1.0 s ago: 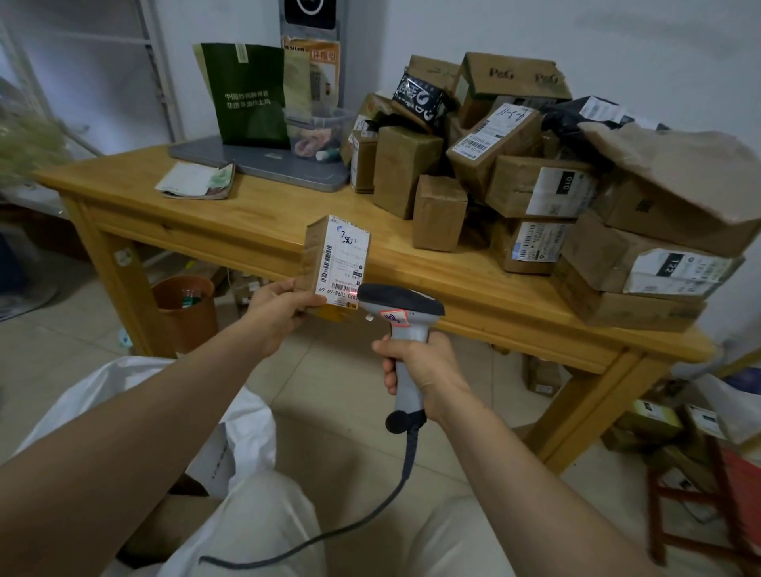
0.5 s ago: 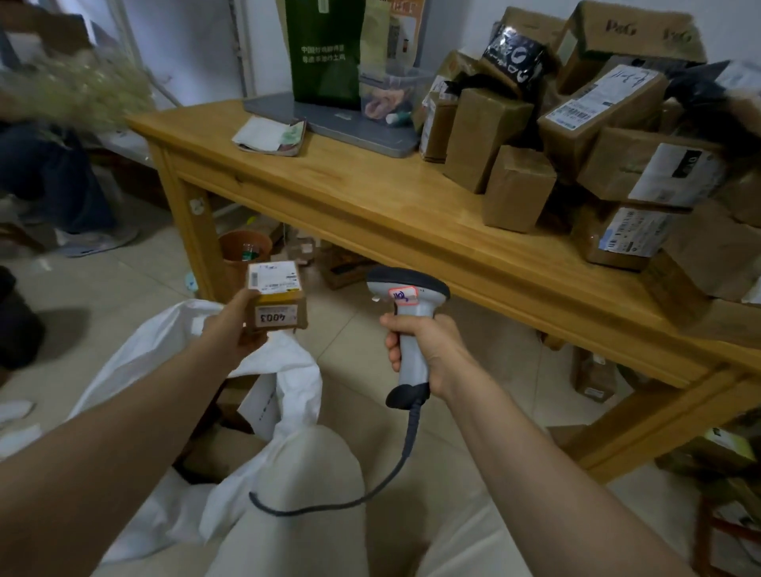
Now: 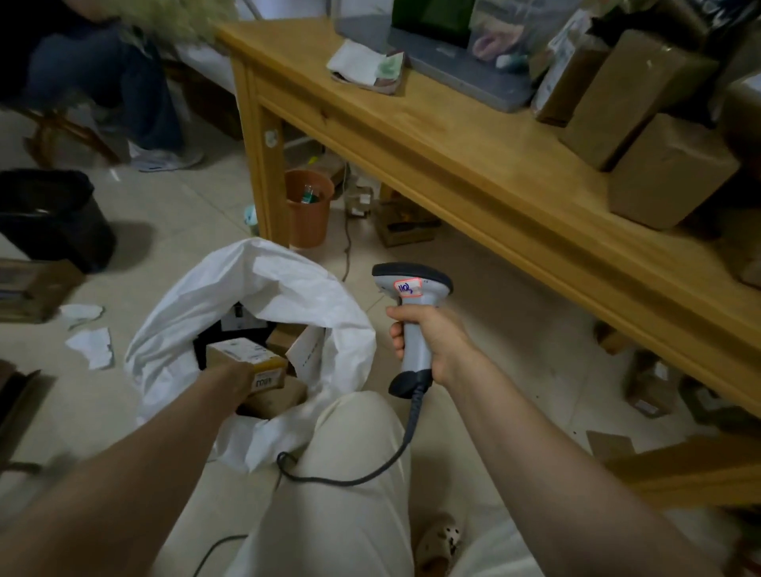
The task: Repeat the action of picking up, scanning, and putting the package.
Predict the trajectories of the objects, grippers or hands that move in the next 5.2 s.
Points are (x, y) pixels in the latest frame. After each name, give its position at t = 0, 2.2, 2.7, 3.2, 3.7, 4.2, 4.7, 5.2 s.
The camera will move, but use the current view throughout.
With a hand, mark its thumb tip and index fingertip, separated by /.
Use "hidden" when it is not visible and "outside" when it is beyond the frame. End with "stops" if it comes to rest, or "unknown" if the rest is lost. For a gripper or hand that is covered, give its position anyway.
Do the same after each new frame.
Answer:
handheld barcode scanner: (414, 312) outside outside outside (722, 272) (705, 267) (666, 263) (487, 327)
small box with yellow edge: (247, 366) hidden hidden hidden hidden hidden (247, 383) (247, 383)
tan JOOKI mailer bag: hidden hidden hidden outside (732, 82) (694, 92) (642, 105) (350, 281)
right hand: (384, 318)/(391, 322) outside outside (739, 315)/outside (684, 321)/(728, 313) (667, 323)/(719, 313) (635, 316)/(674, 310) (456, 343)/(466, 345)

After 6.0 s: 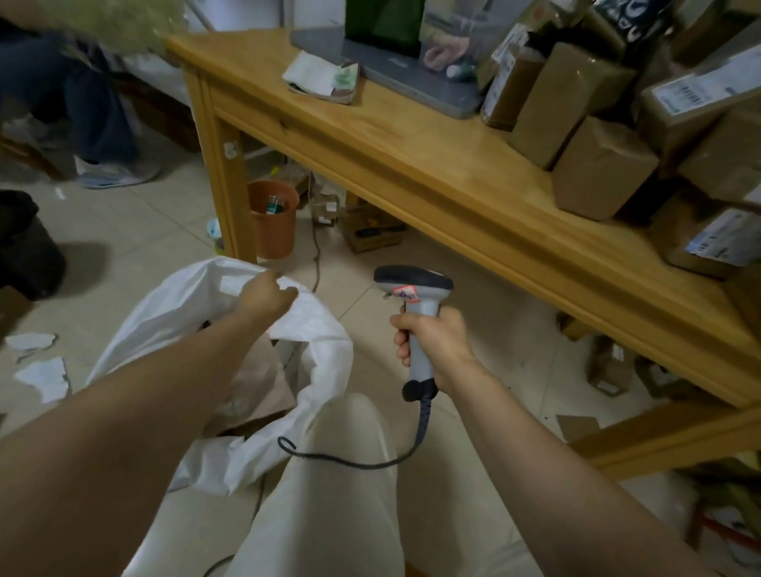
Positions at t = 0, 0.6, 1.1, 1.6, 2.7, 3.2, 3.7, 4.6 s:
handheld barcode scanner: (417, 314) outside outside outside outside outside outside outside
cardboard box labeled 15H: outside outside outside outside outside outside outside (747, 59)
left hand: (294, 288)/(277, 273) (644, 247)/(659, 193) outside outside outside outside/(741, 34) (751, 164)/(704, 34) (688, 163)/(644, 36)
right hand: (393, 324)/(398, 327) (715, 293)/(722, 309) outside outside outside outside outside outside

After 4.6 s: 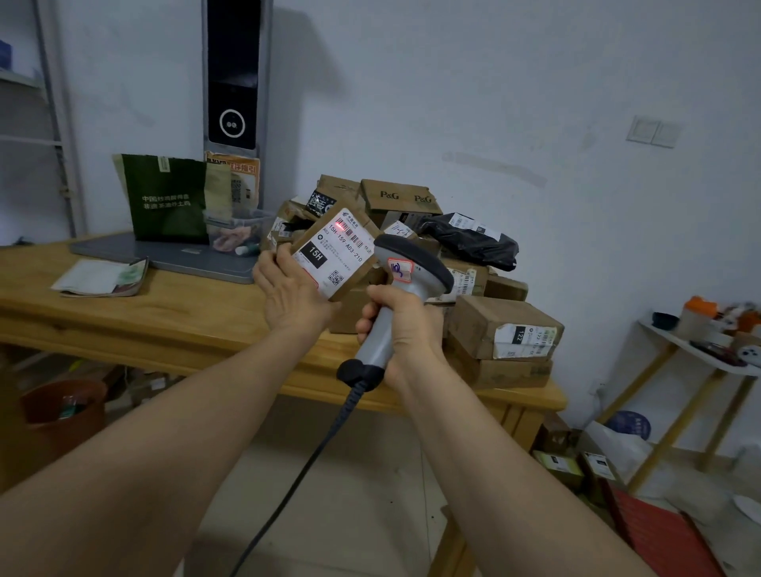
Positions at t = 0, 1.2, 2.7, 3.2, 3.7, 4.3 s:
handheld barcode scanner: (400, 295) (158, 469) (541, 417) (542, 409) (565, 372) (572, 361)
cardboard box labeled 122: (505, 328) hidden (516, 329) (523, 315) (501, 296) (498, 285)
left hand: (341, 299)/(282, 246) outside (491, 310)/(472, 335) (497, 309)/(477, 334) (473, 298)/(458, 312) (466, 289)/(462, 311)
right hand: (360, 295)/(368, 301) (130, 492)/(134, 492) (511, 416)/(520, 419) (512, 405)/(520, 405) (528, 359)/(546, 369) (529, 345)/(538, 354)

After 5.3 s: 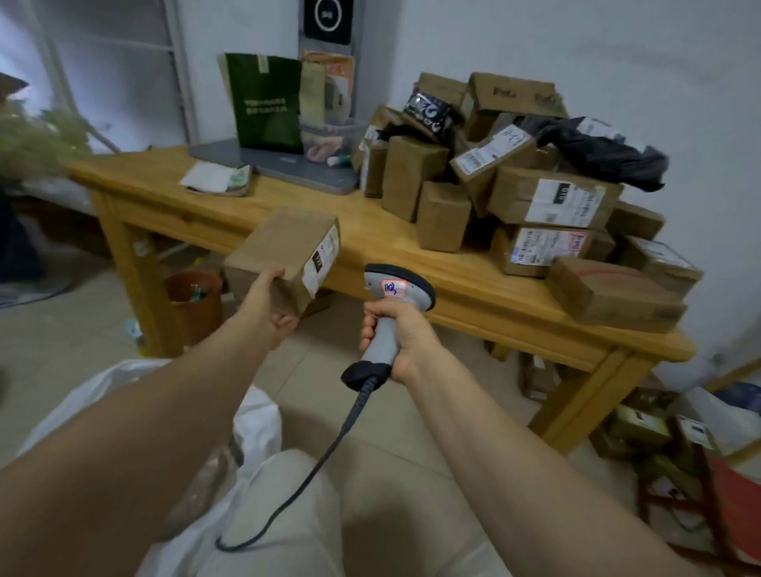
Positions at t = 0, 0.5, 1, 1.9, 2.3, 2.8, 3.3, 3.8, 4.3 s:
handheld barcode scanner: (392, 309) (259, 366) (264, 363) (578, 332) (639, 358) (651, 375) (634, 357) (570, 350) (531, 340)
cardboard box labeled 122: (285, 257) (213, 375) (144, 485) stops
flat box with red-striped tape: (616, 294) (616, 294) (616, 294) (616, 294) (600, 291) (609, 293) (583, 257) (523, 242) (470, 236)
right hand: (359, 312)/(367, 318) (234, 376)/(238, 376) (242, 372)/(244, 371) (537, 329)/(547, 333) (600, 352)/(611, 358) (610, 368)/(618, 370) (586, 348)/(597, 346) (534, 359)/(542, 362) (501, 359)/(507, 358)

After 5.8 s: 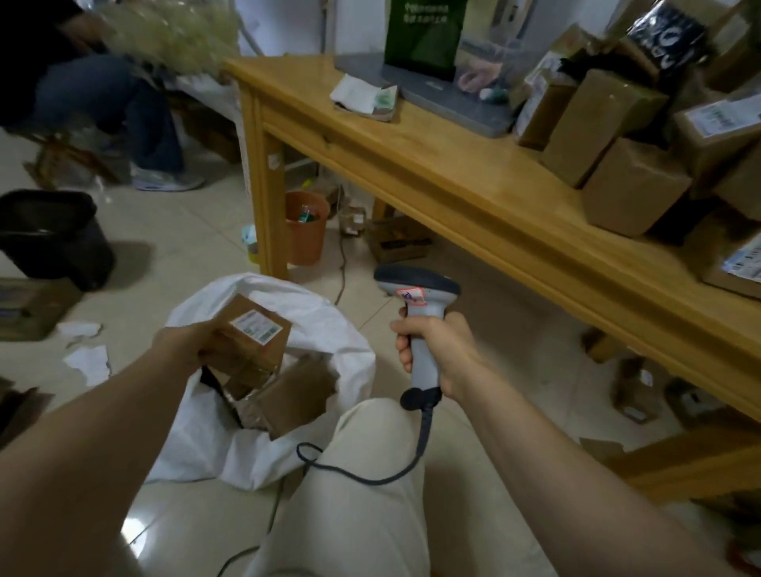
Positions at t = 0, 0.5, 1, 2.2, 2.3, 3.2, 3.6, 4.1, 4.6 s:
handheld barcode scanner: (420, 316) (520, 326) outside outside outside outside outside outside (740, 355)
cardboard box labeled 150: outside outside outside outside outside outside outside outside (621, 234)
right hand: (391, 328)/(398, 323) (487, 335)/(498, 336) outside outside outside outside outside outside (685, 333)/(683, 341)

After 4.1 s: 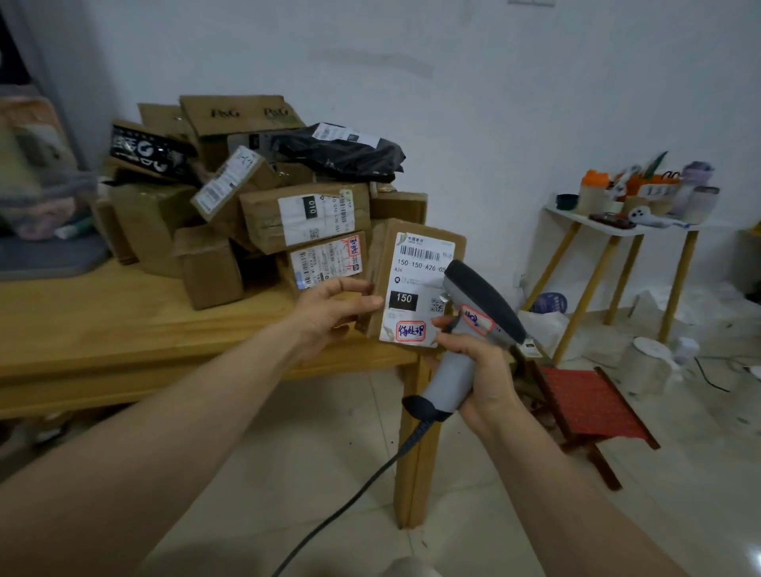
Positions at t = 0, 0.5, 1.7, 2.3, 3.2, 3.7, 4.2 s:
handheld barcode scanner: (471, 333) (177, 433) outside outside (4, 525) (187, 361) (338, 291)
cardboard box labeled 150: (413, 285) (56, 372) outside outside outside hidden hidden
left hand: (384, 307)/(374, 293) (47, 420)/(33, 377) outside outside outside (108, 331)/(90, 290) (263, 268)/(242, 175)
right hand: (434, 342)/(436, 327) (114, 454)/(129, 457) outside outside outside (139, 391)/(154, 377) (299, 307)/(311, 300)

